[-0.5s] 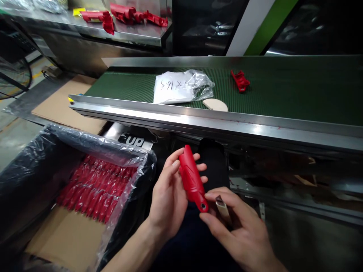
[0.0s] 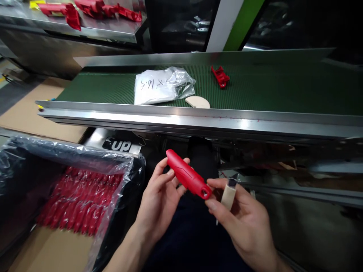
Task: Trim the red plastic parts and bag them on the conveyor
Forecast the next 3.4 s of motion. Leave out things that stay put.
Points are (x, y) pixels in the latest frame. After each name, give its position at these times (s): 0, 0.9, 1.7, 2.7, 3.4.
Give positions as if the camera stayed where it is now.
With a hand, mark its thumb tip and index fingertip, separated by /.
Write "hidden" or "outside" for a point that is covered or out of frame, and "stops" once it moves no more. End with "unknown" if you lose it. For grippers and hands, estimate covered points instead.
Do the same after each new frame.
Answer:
red plastic handle shell: (188, 175) (198, 172) (182, 207) (185, 213) (182, 203)
cream-handled trimming knife: (228, 196) (236, 185) (201, 172) (200, 174) (193, 202)
left hand: (176, 170)/(173, 158) (180, 173)/(179, 164) (182, 181)/(188, 174) (185, 185)/(191, 180) (180, 178)/(185, 171)
right hand: (208, 199)/(207, 184) (224, 183)/(221, 171) (221, 188)/(203, 171) (217, 189)/(204, 176) (215, 214)/(196, 202)

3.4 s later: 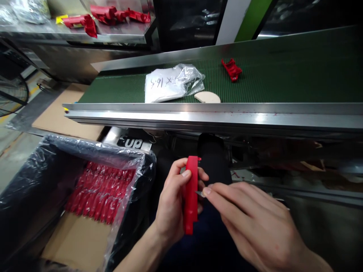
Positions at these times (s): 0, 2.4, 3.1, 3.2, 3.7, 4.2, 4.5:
red plastic handle shell: (191, 194) hidden (191, 210) (192, 208) (178, 203) (186, 199) (187, 203)
cream-handled trimming knife: (202, 194) (313, 188) (217, 178) (216, 171) (197, 170) (216, 171) (219, 172)
right hand: (226, 207)/(206, 194) (288, 177)/(283, 163) (197, 179)/(198, 182) (197, 171)/(200, 183) (211, 180)/(195, 169) (218, 182)/(202, 170) (220, 183)/(205, 170)

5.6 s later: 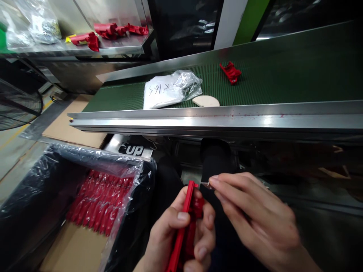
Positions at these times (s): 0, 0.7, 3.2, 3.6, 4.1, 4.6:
red plastic handle shell: (186, 227) (187, 228) hidden (248, 95) stops
red plastic handle shell: (230, 73) (230, 73) hidden (174, 200) (176, 213) (178, 213)
cream-handled trimming knife: (209, 185) (222, 187) hidden hidden (180, 179) (180, 180)
left hand: (188, 213)/(198, 200) (189, 210)/(202, 215) unknown

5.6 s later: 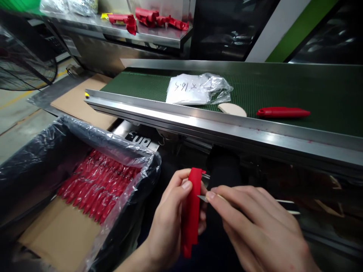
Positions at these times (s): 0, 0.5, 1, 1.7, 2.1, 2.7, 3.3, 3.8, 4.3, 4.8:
red plastic handle shell: (191, 212) (190, 196) (193, 213) (210, 220) (206, 223) (209, 236) (207, 242) (190, 203) (192, 189) (188, 185)
cream-handled trimming knife: (218, 199) (217, 222) (228, 184) (239, 166) (221, 193) (233, 190) (246, 200) (235, 202) (216, 229) (221, 224)
left hand: (190, 179)/(198, 179) (188, 168)/(194, 168) (208, 195)/(201, 181) (224, 223)/(219, 205) (210, 207)/(224, 208) (205, 211)/(233, 218) (204, 211)/(237, 235) (187, 173)/(209, 173) (183, 158)/(200, 156) (181, 158)/(197, 157)
right hand: (228, 214)/(207, 200) (220, 229)/(203, 223) (243, 200)/(225, 184) (251, 188)/(240, 173) (246, 208)/(228, 193) (258, 205)/(243, 191) (249, 210)/(232, 204) (252, 217)/(239, 202) (219, 240)/(203, 228) (226, 234)/(210, 226)

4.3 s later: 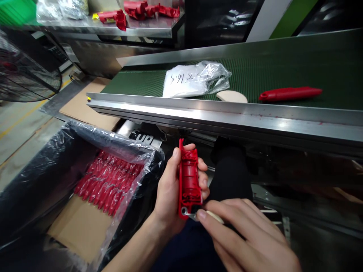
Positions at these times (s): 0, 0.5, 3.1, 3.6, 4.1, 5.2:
red plastic handle shell: (189, 180) (186, 177) hidden hidden (150, 157) (191, 174)
cream-handled trimming knife: (214, 218) (219, 214) (351, 99) stops
small clear plastic bag: hidden hidden hidden hidden (191, 101) (211, 178)
right hand: (217, 228)/(200, 217) (223, 222)/(205, 215) (193, 88)/(191, 83) (191, 86)/(193, 85) (194, 96)/(192, 106) (220, 182)/(222, 184)

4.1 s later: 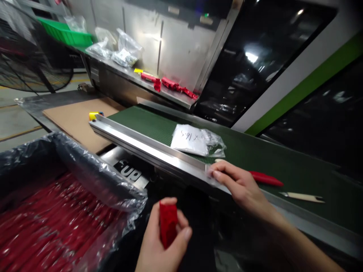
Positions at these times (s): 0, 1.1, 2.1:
red plastic handle shell: (168, 223) (193, 247) (219, 266)
small clear plastic bag: (210, 172) (214, 258) (200, 254)
left hand: (192, 221)/(174, 203) (206, 253)/(196, 232) (199, 243)/(196, 247)
right hand: (214, 171)/(209, 174) (224, 266)/(227, 270) outside

